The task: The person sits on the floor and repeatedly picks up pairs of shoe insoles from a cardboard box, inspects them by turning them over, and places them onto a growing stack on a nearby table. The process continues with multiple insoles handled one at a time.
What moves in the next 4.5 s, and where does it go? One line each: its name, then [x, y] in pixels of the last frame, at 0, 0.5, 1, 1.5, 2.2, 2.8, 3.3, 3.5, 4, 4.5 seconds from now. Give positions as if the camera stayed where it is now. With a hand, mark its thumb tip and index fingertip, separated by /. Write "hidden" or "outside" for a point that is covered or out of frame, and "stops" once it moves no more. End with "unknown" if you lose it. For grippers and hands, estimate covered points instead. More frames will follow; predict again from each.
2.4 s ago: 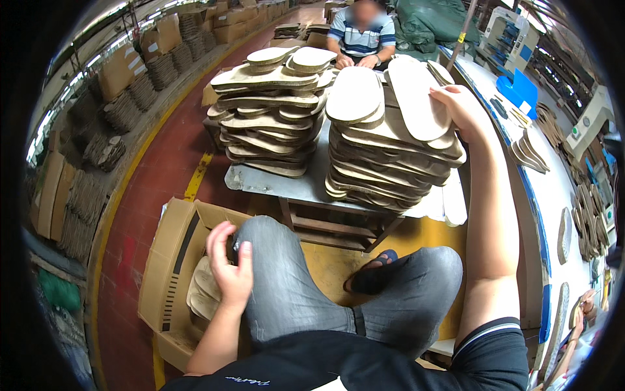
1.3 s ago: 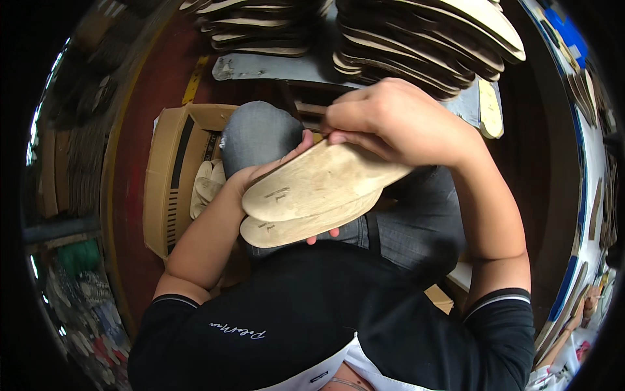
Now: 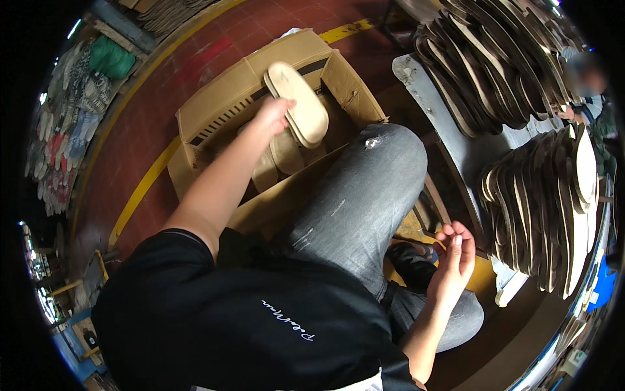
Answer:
pair of beige insoles: [298, 105] [310, 129] hidden hidden [316, 134] stops
pair of beige insoles: [584, 166] [584, 166] [584, 166] [579, 158] [504, 196] [454, 217] [435, 252] [452, 215] [419, 162] [274, 118]
left hand: [296, 99]/[295, 96] [303, 128]/[299, 127] [319, 131]/[327, 123] [317, 132]/[330, 108] [451, 86]/[500, 130] [445, 142]/[471, 207] [446, 171]/[460, 214] [436, 145]/[469, 192] [421, 161]/[430, 157] [277, 118]/[278, 108]
right hand: [459, 235]/[454, 223] [446, 249]/[444, 242] [444, 253]/[448, 247] [582, 181]/[598, 188] [525, 212]/[522, 187] [474, 276]/[496, 253] [454, 282]/[462, 261] [464, 273]/[485, 262] [441, 266]/[453, 235] [440, 243]/[437, 237]

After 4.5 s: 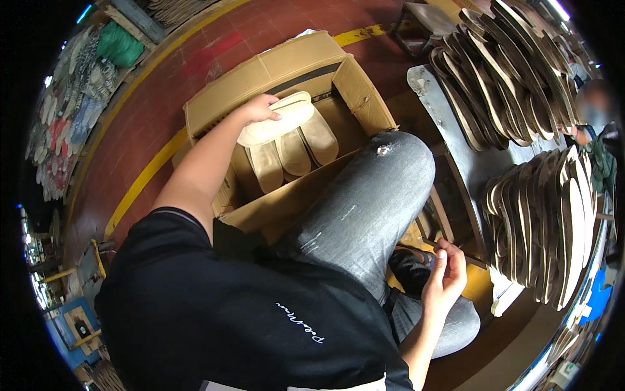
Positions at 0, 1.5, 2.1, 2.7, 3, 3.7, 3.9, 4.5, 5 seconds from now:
pair of beige insoles: [575, 225] [596, 228] [468, 235] [437, 265] [457, 244] [278, 136] [283, 140] [283, 127] [292, 132]
left hand: [280, 119]/[281, 109] [399, 160]/[409, 129] [456, 184]/[471, 219] [441, 197]/[426, 260] [438, 222]/[446, 226] [283, 135]/[285, 124] [283, 139]/[279, 129] [289, 144]/[292, 119] [328, 120]/[326, 99]
right hand: [442, 250]/[440, 243] [570, 264]/[585, 272] [462, 258]/[496, 241] [494, 274]/[495, 260] [473, 257]/[471, 238] [443, 247]/[450, 232] [441, 253]/[445, 240] [434, 249]/[441, 239] [543, 277]/[553, 273]

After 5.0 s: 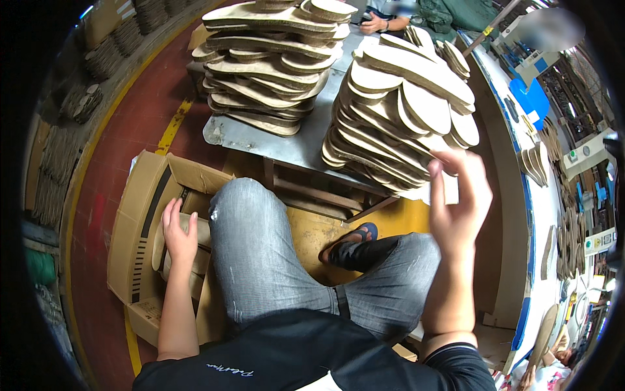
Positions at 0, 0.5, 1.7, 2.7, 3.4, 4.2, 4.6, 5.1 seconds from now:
pair of beige insoles: [418, 73] [413, 58] [318, 226] [297, 207] [174, 219] [192, 252] stops
pair of beige insoles: [420, 52] [420, 52] [420, 52] [420, 52] [420, 52] [420, 52] [420, 52] [432, 65]
left hand: [191, 215]/[178, 201] [307, 252]/[307, 226] [285, 195]/[336, 209] [233, 184]/[308, 168] [176, 224]/[172, 209] [192, 252]/[193, 253] [195, 255]/[188, 253] [203, 249]/[192, 248]
right hand: [431, 165]/[435, 153] [432, 77]/[439, 72] [356, 242]/[362, 191] [339, 265]/[371, 187] [327, 230]/[328, 197] [337, 242]/[337, 223] [369, 224]/[374, 203] [461, 93]/[464, 66]

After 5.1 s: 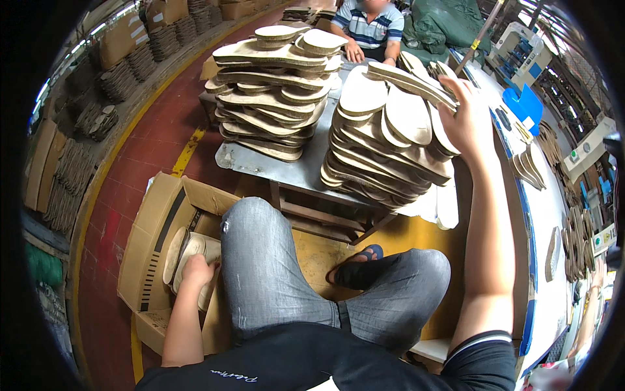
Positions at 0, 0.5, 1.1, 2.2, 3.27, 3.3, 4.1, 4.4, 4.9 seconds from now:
pair of beige insoles: [413, 85] [396, 75] [278, 162] [299, 235] [197, 272] [198, 271] [188, 270] stops
pair of beige insoles: [442, 132] [442, 132] [442, 132] [442, 132] hidden hidden [438, 123] [441, 124] [447, 118]
left hand: [214, 266]/[204, 264] [231, 234]/[224, 221] [285, 207]/[297, 158] [263, 197]/[318, 217] [196, 273]/[183, 274] [197, 273]/[183, 275] [295, 211]/[281, 178] [305, 218]/[303, 196] [312, 222]/[312, 205]
right hand: [444, 107]/[444, 81] [409, 93]/[421, 86] [312, 208]/[327, 170] [342, 265]/[346, 206] [341, 246]/[341, 232] [343, 247]/[343, 233] [440, 126]/[453, 142] [441, 121]/[451, 135] [454, 116]/[455, 119]

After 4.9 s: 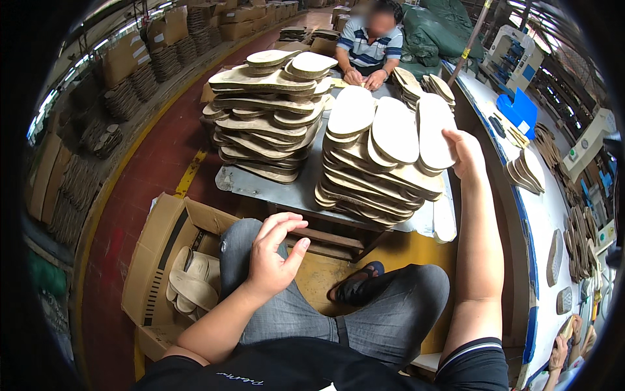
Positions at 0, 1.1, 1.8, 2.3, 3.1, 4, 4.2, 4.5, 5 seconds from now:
pair of beige insoles: [193, 289] [193, 289] [193, 289] [193, 289] [200, 268] [196, 260] stops
pair of beige insoles: [436, 132] [301, 293] [290, 242] [187, 237] [200, 297] [189, 284] stops
pair of beige insoles: [394, 130] [394, 130] [394, 130] [394, 130] hidden [388, 127] [387, 129] [390, 129] [423, 126]
left hand: [304, 242]/[304, 226] [293, 240]/[333, 282] [296, 258]/[295, 239] [181, 242]/[185, 237] [205, 298]/[196, 301] [227, 217]/[218, 200] [288, 223]/[283, 204] [295, 239]/[296, 226] [312, 223]/[315, 207]
right hand: [443, 130]/[444, 132] [333, 253]/[328, 244] [304, 252]/[305, 244] [194, 241]/[205, 226] [214, 268]/[212, 255] [376, 119]/[400, 114] [379, 131]/[404, 122] [378, 136]/[395, 120] [429, 152]/[424, 133]

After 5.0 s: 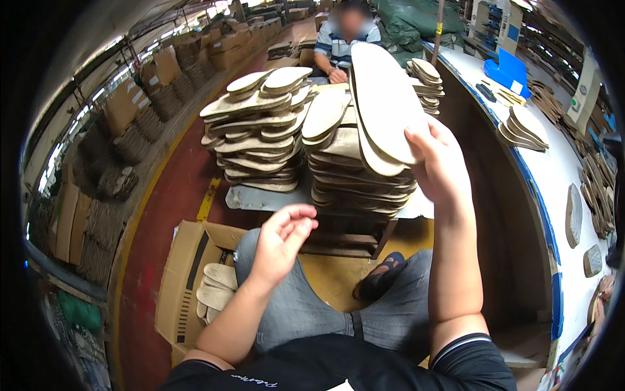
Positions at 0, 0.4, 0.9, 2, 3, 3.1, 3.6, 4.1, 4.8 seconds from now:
pair of beige insoles: [388, 108] [331, 225] [350, 269] [220, 248] [223, 322] [220, 321] [212, 309] stops
pair of beige insoles: [325, 115] [325, 115] [325, 115] [325, 115] [325, 115] [325, 115] [343, 110] [314, 224] [322, 283]
left hand: [307, 220]/[314, 206] [262, 212]/[325, 202] [297, 221]/[355, 250] [217, 251]/[224, 242] [217, 322]/[225, 324] [214, 316]/[216, 320] [263, 248]/[249, 233] [264, 207]/[310, 195] [304, 229]/[358, 261]
right hand: [408, 133]/[402, 116] [389, 228]/[381, 219] [368, 250]/[372, 231] [322, 259]/[322, 236] [342, 248]/[343, 235] [358, 199]/[359, 194] [350, 101]/[366, 100] [333, 210]/[339, 208] [346, 245]/[328, 238]

